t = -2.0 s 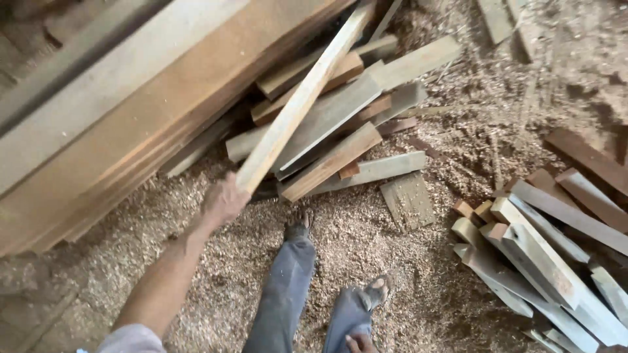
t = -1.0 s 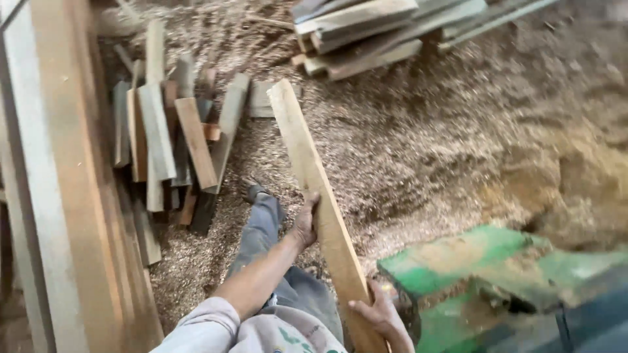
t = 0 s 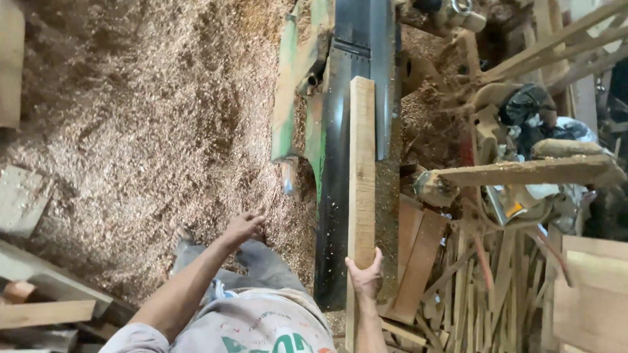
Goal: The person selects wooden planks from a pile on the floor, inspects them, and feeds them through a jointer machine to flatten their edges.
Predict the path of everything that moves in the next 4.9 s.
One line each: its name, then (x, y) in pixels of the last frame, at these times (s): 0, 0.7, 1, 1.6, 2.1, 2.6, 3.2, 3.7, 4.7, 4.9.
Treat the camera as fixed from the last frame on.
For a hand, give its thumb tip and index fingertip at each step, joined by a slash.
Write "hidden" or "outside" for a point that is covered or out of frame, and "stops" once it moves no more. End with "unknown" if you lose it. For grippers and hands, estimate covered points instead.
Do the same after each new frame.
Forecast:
long light-brown wooden plank: (362, 211) (362, 183) (360, 192) (364, 187) (358, 177) (358, 188) (357, 173) (363, 175) (363, 161) (362, 162)
left hand: (264, 218)/(263, 224) (204, 243)/(199, 247) (220, 231)/(214, 235) (242, 233)/(233, 236) (242, 229)/(234, 231) (224, 246)/(215, 247) (224, 242)/(215, 244) (226, 235)/(220, 238) (361, 179)/(372, 163) (362, 180)/(369, 164)
right hand: (347, 259)/(376, 248) (350, 255)/(368, 247) (357, 254)/(371, 252) (353, 296)/(359, 285) (369, 283)/(375, 293) (362, 266)/(367, 270) (329, 292)/(365, 286) (372, 302)/(349, 302) (351, 264)/(372, 252) (353, 231)/(360, 219)

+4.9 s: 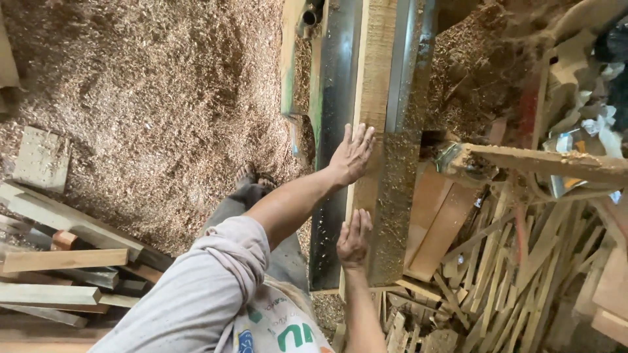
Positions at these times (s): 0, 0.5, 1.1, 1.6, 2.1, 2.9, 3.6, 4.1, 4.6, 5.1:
long light-brown wooden plank: (369, 132) (372, 97) (383, 28) outside outside outside (370, 161) (376, 110) outside outside
left hand: (361, 162)/(373, 140) (364, 126)/(375, 105) (222, 162)/(210, 152) (162, 172)/(153, 180) (199, 16)/(193, 22) (287, 7)/outside (364, 188)/(377, 168) (366, 118)/(383, 100) (296, 65)/(287, 29) (207, 124)/(196, 132)
right hand: (345, 223)/(356, 210) (352, 187)/(361, 174) (364, 89)/(370, 74) outside outside outside (354, 236)/(363, 226) (360, 177)/(367, 162) (368, 50)/(377, 34) outside

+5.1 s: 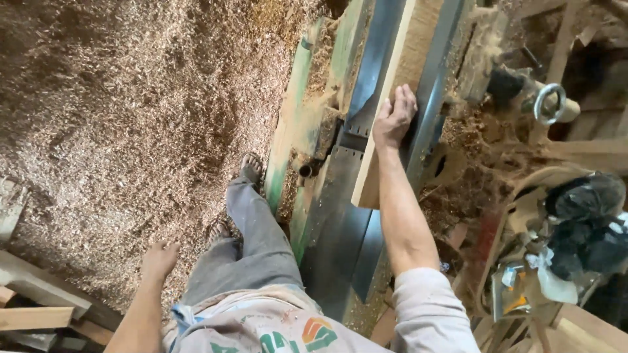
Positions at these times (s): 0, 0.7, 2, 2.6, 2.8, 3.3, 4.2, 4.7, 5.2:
long light-brown wooden plank: (407, 69) outside (176, 214) (141, 325) (182, 311) (319, 325) (336, 312) (346, 287) (352, 264)
left hand: (184, 243)/(170, 243) (197, 210)/(188, 210) (172, 245)/(146, 233) (93, 313)/(85, 300) (163, 315)/(177, 296) (303, 338)/(333, 326) (331, 312)/(348, 289) (338, 279)/(358, 258) (348, 252)/(363, 234)
right hand: (388, 99)/(398, 87) outside (176, 201)/(192, 191) outside/(222, 325) outside/(246, 346) outside outside (318, 341)/(329, 333) (325, 323)/(336, 312)

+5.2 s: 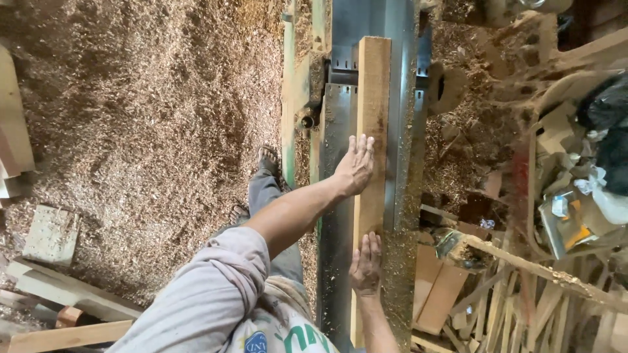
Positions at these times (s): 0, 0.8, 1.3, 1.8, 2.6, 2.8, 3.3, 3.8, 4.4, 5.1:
long light-brown wooden plank: (370, 181) (371, 95) (366, 29) outside outside outside (303, 55) (288, 94) (268, 100) (286, 105)
left hand: (362, 166)/(374, 148) (251, 155)/(242, 138) (141, 86)/(290, 113) unknown
right hand: (358, 250)/(366, 235) (359, 157)/(366, 141) (364, 60)/(371, 44) outside outside outside (329, 103)/(282, 98) (303, 128)/(269, 120) (280, 135)/(254, 124) (303, 129)/(267, 124)

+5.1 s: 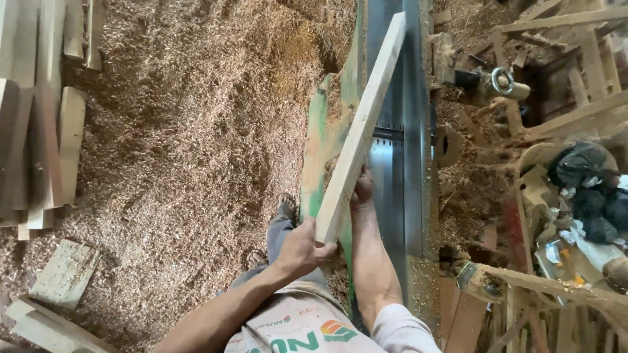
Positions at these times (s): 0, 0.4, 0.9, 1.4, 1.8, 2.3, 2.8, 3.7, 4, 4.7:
long light-brown wooden plank: (362, 129) (365, 134) (361, 125) (348, 117) (338, 135) (348, 148) (462, 166) (345, 246) (390, 272) (398, 265)
left hand: (336, 246)/(318, 235) (341, 262)/(323, 233) (334, 239)/(315, 216) (296, 211)/(304, 223) (292, 213)/(301, 231) (296, 230)/(296, 239) (357, 216)/(339, 212) (339, 262)/(353, 238) (379, 270)/(401, 256) (396, 275)/(405, 249)
right hand: (366, 150)/(340, 146) (363, 158)/(339, 153) (353, 152)/(336, 154) (362, 120)/(341, 119) (340, 113)/(335, 115) (340, 133)/(352, 131) (383, 192)/(398, 190) (367, 344)/(367, 314) outside/(401, 343) (383, 333)/(414, 322)

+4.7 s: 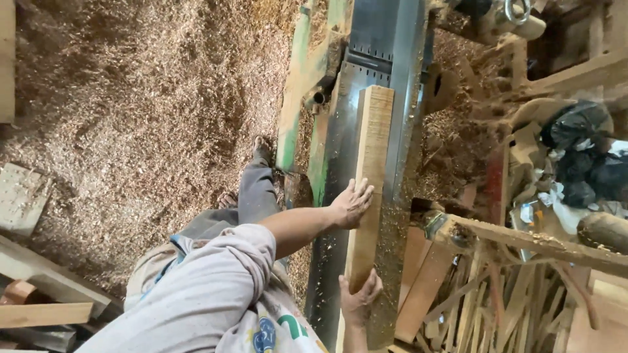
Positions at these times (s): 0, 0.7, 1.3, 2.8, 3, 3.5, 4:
long light-brown wooden plank: (366, 211) (372, 196) (378, 173) (390, 27) (394, 3) outside outside
left hand: (361, 221)/(375, 195) (368, 207)/(382, 184) (370, 169)/(386, 155) (227, 182)/(214, 184) (239, 149)/(228, 155) (244, 99)/(235, 106) (241, 125)/(234, 135)
right hand: (342, 278)/(374, 269) (353, 272)/(364, 260) (359, 245)/(365, 230) (380, 61)/(385, 47) (383, 32)/(388, 18) outside outside

